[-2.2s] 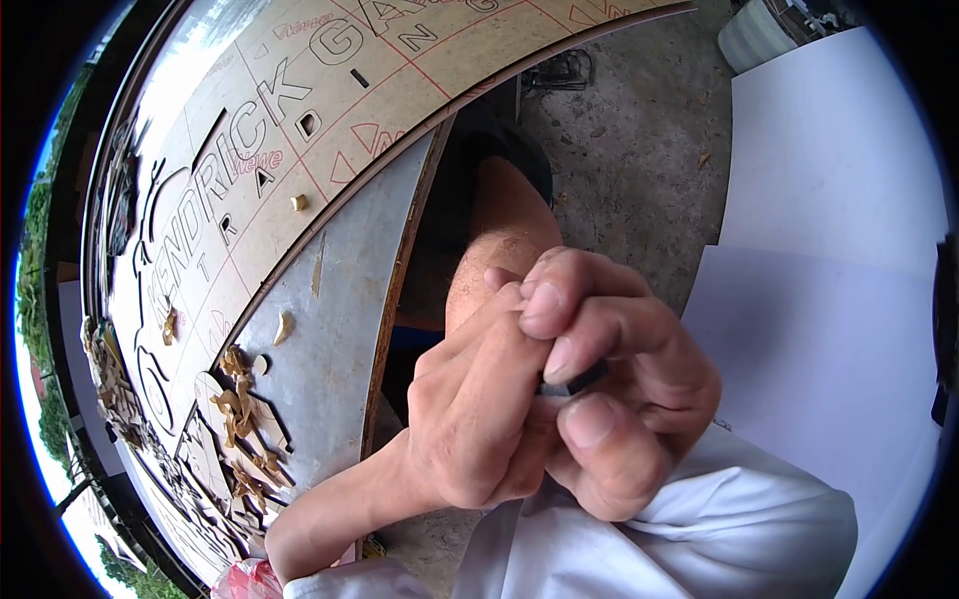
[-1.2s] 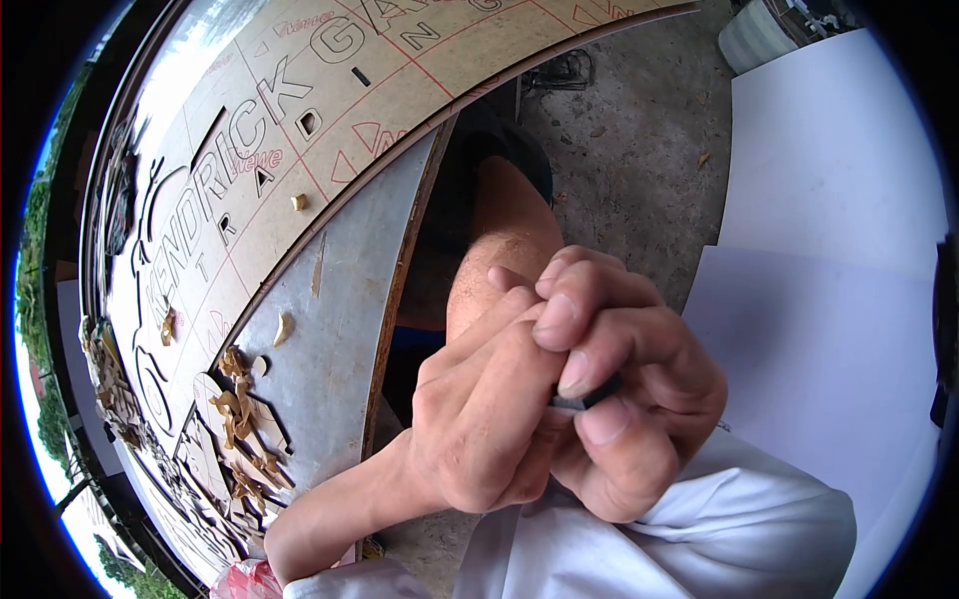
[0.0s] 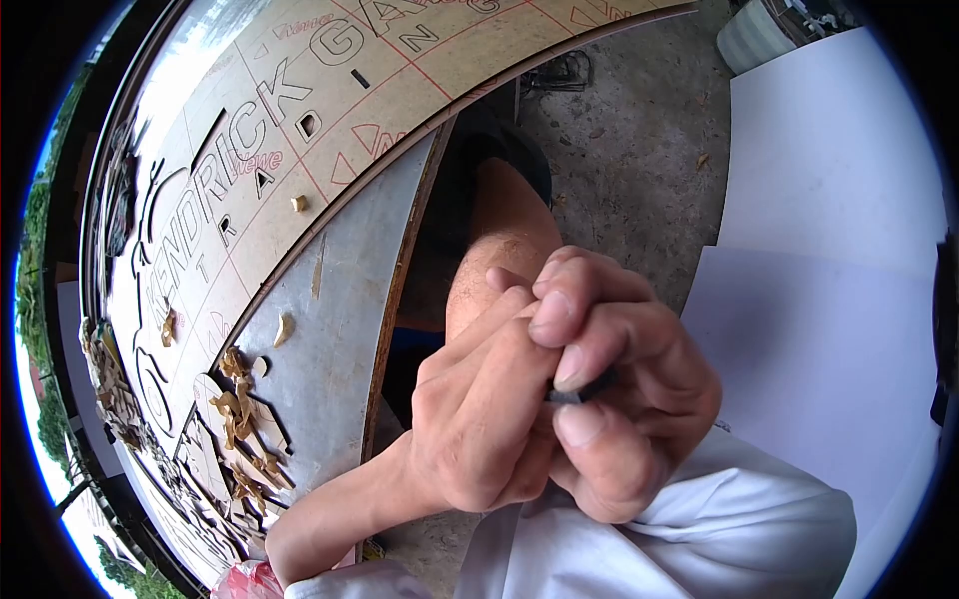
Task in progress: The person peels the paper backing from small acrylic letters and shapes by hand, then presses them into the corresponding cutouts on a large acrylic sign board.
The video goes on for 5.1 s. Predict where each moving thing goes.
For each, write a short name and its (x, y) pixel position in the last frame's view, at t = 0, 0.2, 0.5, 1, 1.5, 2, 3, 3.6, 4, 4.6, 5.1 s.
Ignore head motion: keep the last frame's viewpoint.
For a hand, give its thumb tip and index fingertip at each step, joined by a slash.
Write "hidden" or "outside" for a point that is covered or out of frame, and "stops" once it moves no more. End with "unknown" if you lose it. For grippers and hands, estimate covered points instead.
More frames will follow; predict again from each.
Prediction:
black acrylic letter A: (577, 391) (581, 393) (581, 389) (581, 390) (579, 387) (577, 386) (572, 367) (553, 365) (597, 363) (578, 352) (593, 376)
A-shaped tan paper backing: hidden hidden hidden hidden hidden hidden hidden (546, 367) (595, 363) (569, 354) (581, 379)
left hand: (568, 365)/(571, 319) (575, 365)/(575, 319) (573, 367)/(575, 323) (573, 367)/(574, 320) (563, 360)/(567, 317) (556, 370)/(560, 298) (561, 375)/(576, 277) (610, 361)/(564, 262) (597, 391)/(578, 240) (594, 407)/(592, 204) (603, 381)/(595, 250)
right hand: (589, 409)/(553, 347) (604, 420)/(556, 349) (601, 420)/(559, 356) (599, 422)/(560, 353) (597, 409)/(551, 349) (590, 405)/(550, 351) (589, 409)/(549, 340) (557, 414)/(567, 333) (627, 393)/(579, 345) (592, 383)/(608, 310) (629, 389)/(606, 342)

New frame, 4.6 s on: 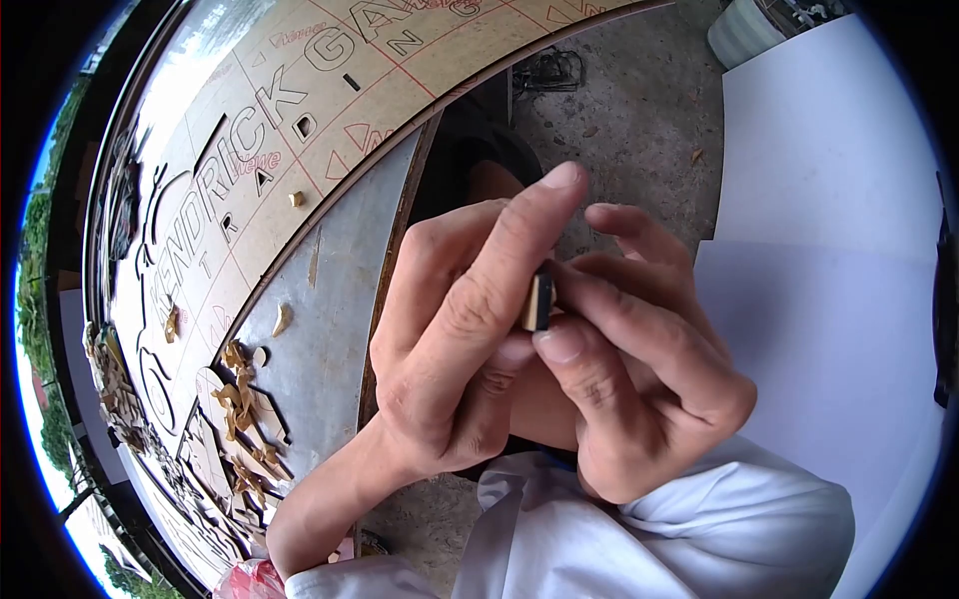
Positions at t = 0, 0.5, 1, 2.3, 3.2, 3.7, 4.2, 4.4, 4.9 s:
black acrylic letter A: (538, 302) (559, 326) (539, 286) (371, 266) (353, 295) (306, 296) (96, 296) (69, 325) outside
A-shaped tan paper backing: (529, 304) (545, 332) (557, 283) (508, 289) (498, 318) (490, 310) (558, 287) (415, 390) hidden
left hand: (555, 354)/(539, 165) (566, 333)/(548, 209) (513, 345)/(515, 227) (229, 386)/(299, 161) (214, 358)/(295, 177) (175, 332)/(231, 127) unknown
right hand: (558, 338)/(567, 265) (595, 343)/(570, 298) (577, 313)/(542, 265) (592, 311)/(554, 299) (602, 302)/(566, 291) (595, 304)/(560, 288) (597, 296)/(572, 282) (456, 398)/(448, 384) (344, 524)/(316, 506)

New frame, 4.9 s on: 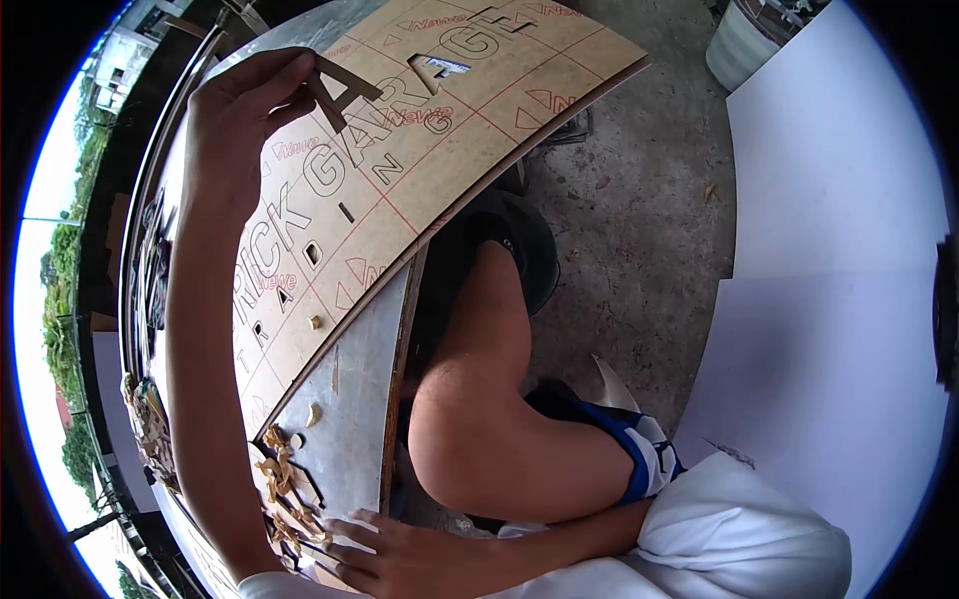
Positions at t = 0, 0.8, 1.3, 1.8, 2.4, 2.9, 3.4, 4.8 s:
black acrylic letter A: (342, 90) (369, 56) (429, 67) (440, 68) (443, 69) (433, 58) (433, 58) hidden
small acrylic triangle: (439, 69) (422, 64) (558, 68) (547, 118) (540, 178) (523, 260) (399, 527) (417, 436)
left hand: (304, 65)/(309, 55) (341, 36)/(342, 34) (414, 41)/(410, 39) (424, 54)/(410, 45) (436, 59)/(422, 45) (467, 123)/(455, 89) (394, 561)/(418, 503) (405, 455)/(430, 406)
right hand: (370, 576)/(348, 562) (455, 59)/(454, 64) (589, 73)/(554, 83) (587, 121)/(530, 138) (580, 175)/(525, 187) (570, 252)/(510, 269) (444, 521)/(418, 496) (432, 458)/(425, 447)

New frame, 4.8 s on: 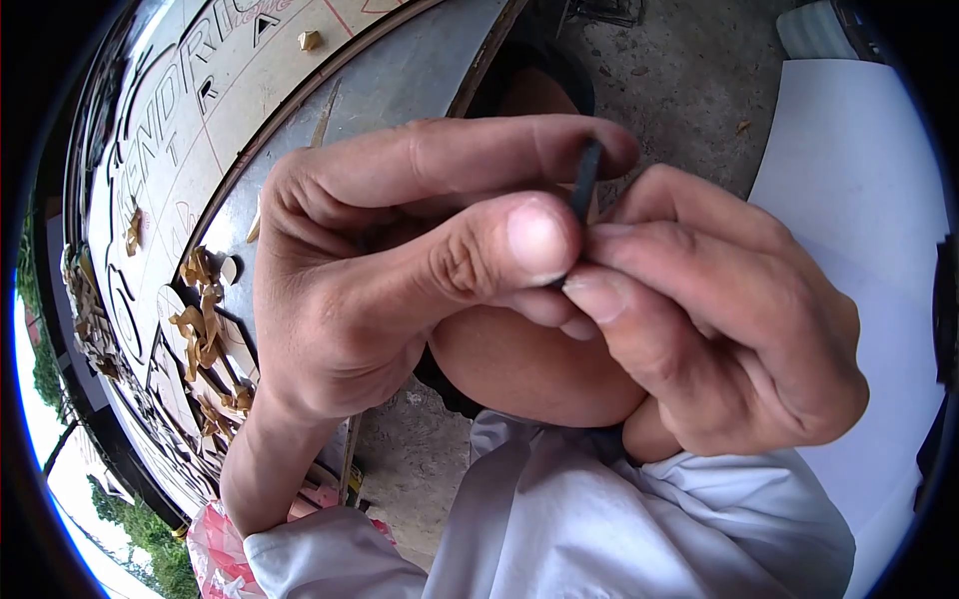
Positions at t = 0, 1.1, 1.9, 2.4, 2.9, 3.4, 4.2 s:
small acrylic triangle: (584, 187) (583, 183) (605, 187) (586, 178) (609, 195) (601, 190) (611, 203)
left hand: (504, 253)/(580, 144) (508, 212)/(581, 128) (485, 232)/(483, 129) (517, 216)/(517, 120) (531, 213)/(521, 116) (537, 210)/(524, 120) (542, 241)/(540, 140)
right hand: (576, 269)/(607, 222) (608, 257)/(631, 204) (608, 239)/(618, 201) (613, 247)/(631, 215) (601, 253)/(635, 225) (582, 240)/(605, 218) (601, 276)/(627, 239)

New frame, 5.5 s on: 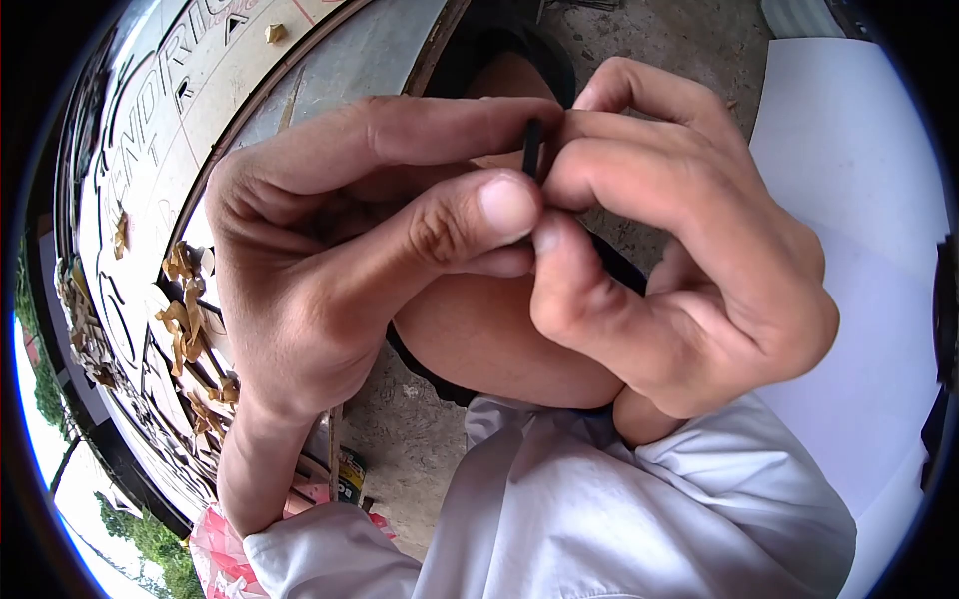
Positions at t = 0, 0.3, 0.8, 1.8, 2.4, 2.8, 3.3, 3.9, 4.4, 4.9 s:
small acrylic triangle: (532, 153) (537, 146) (542, 145) (599, 246) (609, 223) (600, 223) (592, 219) hidden hidden hidden
small tan paper backing scrap: hidden hidden hidden (726, 130) (730, 88) (704, 98) (697, 103) hidden hidden hidden
left hand: (497, 186)/(517, 121) (496, 170)/(510, 101) (495, 226)/(529, 101) (540, 279)/(553, 207) (559, 237)/(548, 100) (562, 252)/(539, 97) (482, 208)/(459, 147) unknown
right hand: (541, 213)/(551, 161) (547, 246)/(607, 190) (528, 208)/(545, 177) (761, 159)/(748, 131) (745, 100)/(725, 65) (721, 99)/(691, 60) (711, 107)/(681, 69) (730, 107)/(707, 69) (751, 99)/(743, 71) (758, 90)/(751, 75)

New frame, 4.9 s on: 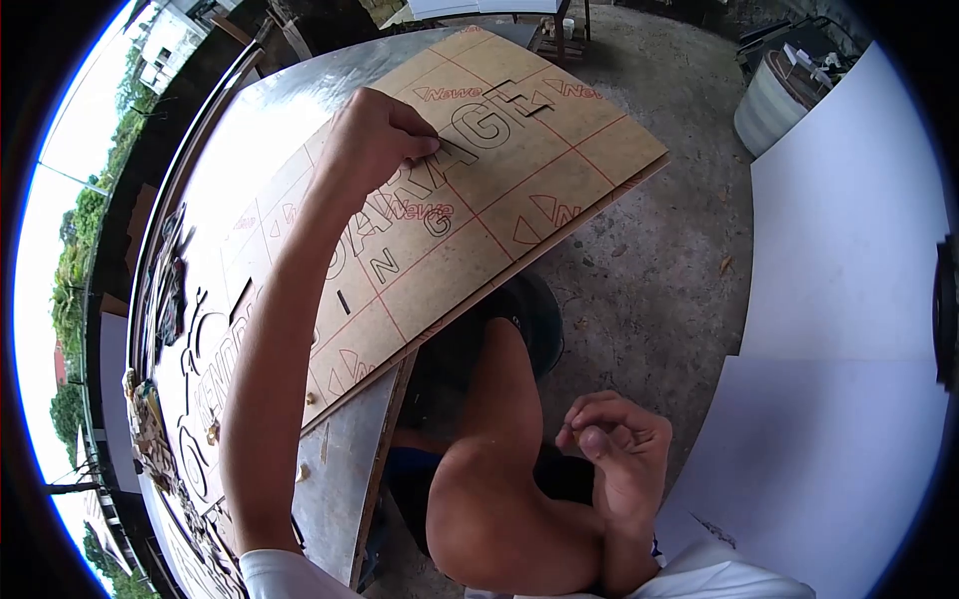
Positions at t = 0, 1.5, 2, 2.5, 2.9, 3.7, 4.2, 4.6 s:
left hand: (431, 146)/(431, 136) (495, 138)/(467, 102) (495, 146)/(465, 101) (487, 147)/(461, 97) (493, 149)/(461, 100) (474, 106)/(474, 99) (470, 125)/(464, 104) (499, 142)/(469, 95)
right hand: (576, 435)/(578, 419) (568, 427)/(567, 416) (565, 428)/(561, 418) (567, 428)/(562, 419) (570, 426)/(565, 418) (567, 433)/(566, 418) (503, 158)/(522, 111) (519, 132)/(539, 85)

